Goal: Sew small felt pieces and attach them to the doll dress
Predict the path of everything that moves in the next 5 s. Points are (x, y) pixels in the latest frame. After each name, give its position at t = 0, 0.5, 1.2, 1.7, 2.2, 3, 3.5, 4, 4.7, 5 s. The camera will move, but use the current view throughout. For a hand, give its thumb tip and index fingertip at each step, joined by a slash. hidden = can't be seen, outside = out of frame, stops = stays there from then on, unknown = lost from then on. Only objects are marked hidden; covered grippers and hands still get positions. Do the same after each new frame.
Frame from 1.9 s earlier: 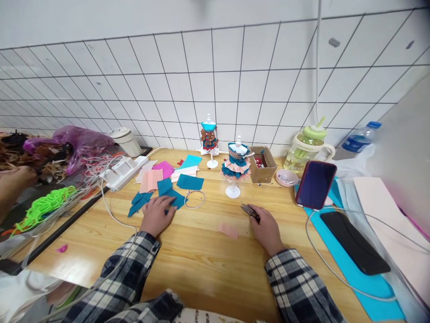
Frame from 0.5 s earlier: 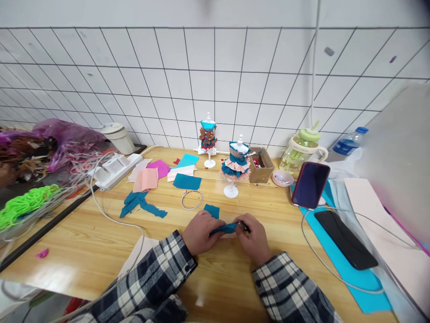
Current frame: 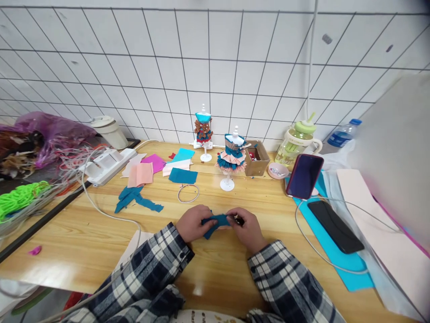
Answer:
black thread snips: (238, 220) (236, 222) (226, 213) (225, 215) (224, 217) (223, 218) (222, 217) (222, 218) (224, 217) (224, 216)
large folded teal fabric: (215, 224) (200, 212) (207, 217) (206, 218) (206, 219) (209, 223) stops
small peach fabric rectangle: (225, 228) (224, 213) (232, 206) stops
left hand: (216, 221)/(212, 225) (205, 202)/(206, 200) (213, 207)/(213, 210) (214, 209)/(215, 211) (214, 209)/(214, 211) (217, 212)/(216, 215) (217, 213)/(217, 215) (217, 211)/(216, 215) (218, 215)/(220, 216) (219, 215)/(220, 215)
right hand: (230, 217)/(228, 214) (239, 225)/(228, 215) (229, 215)/(226, 219) (227, 216)/(225, 219) (227, 216)/(226, 221) (224, 217)/(224, 221) stops

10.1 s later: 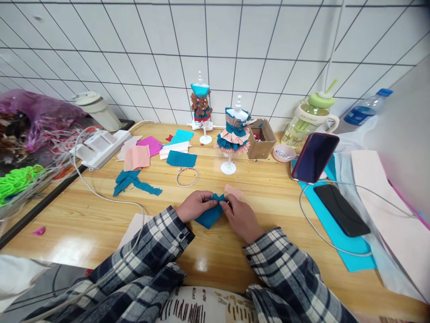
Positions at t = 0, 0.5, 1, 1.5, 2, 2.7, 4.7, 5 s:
black thread snips: hidden hidden hidden hidden (228, 199) hidden (233, 194) (246, 193)
large folded teal fabric: (211, 213) (211, 212) (212, 212) (212, 213) (212, 213) (213, 213) (202, 192) (203, 189)
left hand: (220, 202)/(218, 206) (220, 201)/(220, 204) (220, 201)/(218, 206) (221, 205)/(220, 209) (220, 204)/(221, 208) (220, 199)/(218, 207) (198, 178)/(201, 177) unknown
right hand: (222, 203)/(223, 204) (223, 202)/(225, 204) (223, 202)/(224, 204) (222, 204)/(223, 203) (223, 202)/(224, 203) (224, 200)/(223, 202) (234, 199)/(236, 186) (241, 193)/(245, 182)

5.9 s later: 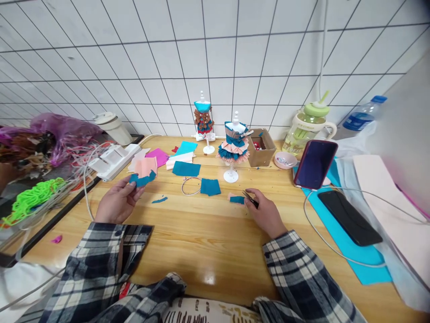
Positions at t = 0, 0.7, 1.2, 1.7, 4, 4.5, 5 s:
black thread snips: (251, 199) (245, 205) (239, 209) (277, 173) (261, 195) (247, 198) hidden
large folded teal fabric: (210, 187) (210, 187) (210, 187) (220, 185) (157, 168) stops
ragged teal fabric strip: (142, 179) (167, 203) (229, 206) (267, 171) hidden hidden hidden
pale pink fabric piece: (138, 158) (138, 158) (138, 158) (138, 158) (146, 159) (225, 203) (226, 202)
left hand: (136, 182)/(138, 177) (163, 197)/(161, 197) (231, 206)/(226, 193) (216, 191)/(218, 180) (142, 163)/(142, 158) (216, 194)/(224, 191) (210, 191)/(220, 184)
right hand: (247, 200)/(246, 192) (241, 205)/(237, 198) (231, 210)/(227, 206) (266, 172)/(262, 170) (253, 193)/(249, 190) (237, 208)/(240, 204) (233, 210)/(228, 202)

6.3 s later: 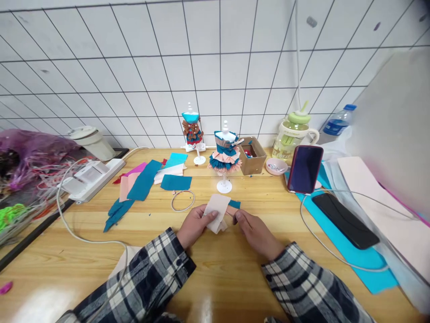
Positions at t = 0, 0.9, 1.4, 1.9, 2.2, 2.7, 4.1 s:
left hand: (218, 213)/(221, 213) (222, 216)/(223, 216) (219, 216)/(222, 217) (221, 216)/(222, 212) (222, 217)/(223, 213) (222, 217)/(223, 213) (225, 221)/(226, 217)
right hand: (238, 212)/(234, 223) (236, 218)/(237, 227) (232, 215)/(231, 226) (233, 216)/(232, 224) (234, 215)/(232, 223) (235, 214)/(233, 223) (231, 218)/(232, 226)

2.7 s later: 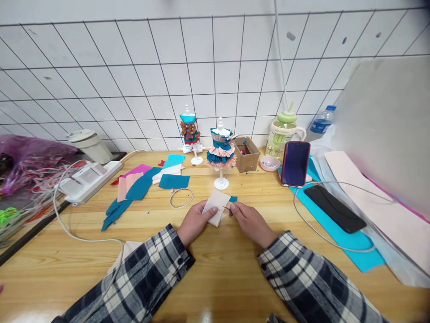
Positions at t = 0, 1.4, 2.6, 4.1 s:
pale pink fabric piece: (216, 206) (218, 211) (219, 212) (222, 217)
left hand: (219, 208)/(221, 207) (222, 212)/(223, 211) (222, 212)/(225, 209) (223, 213)/(229, 215)

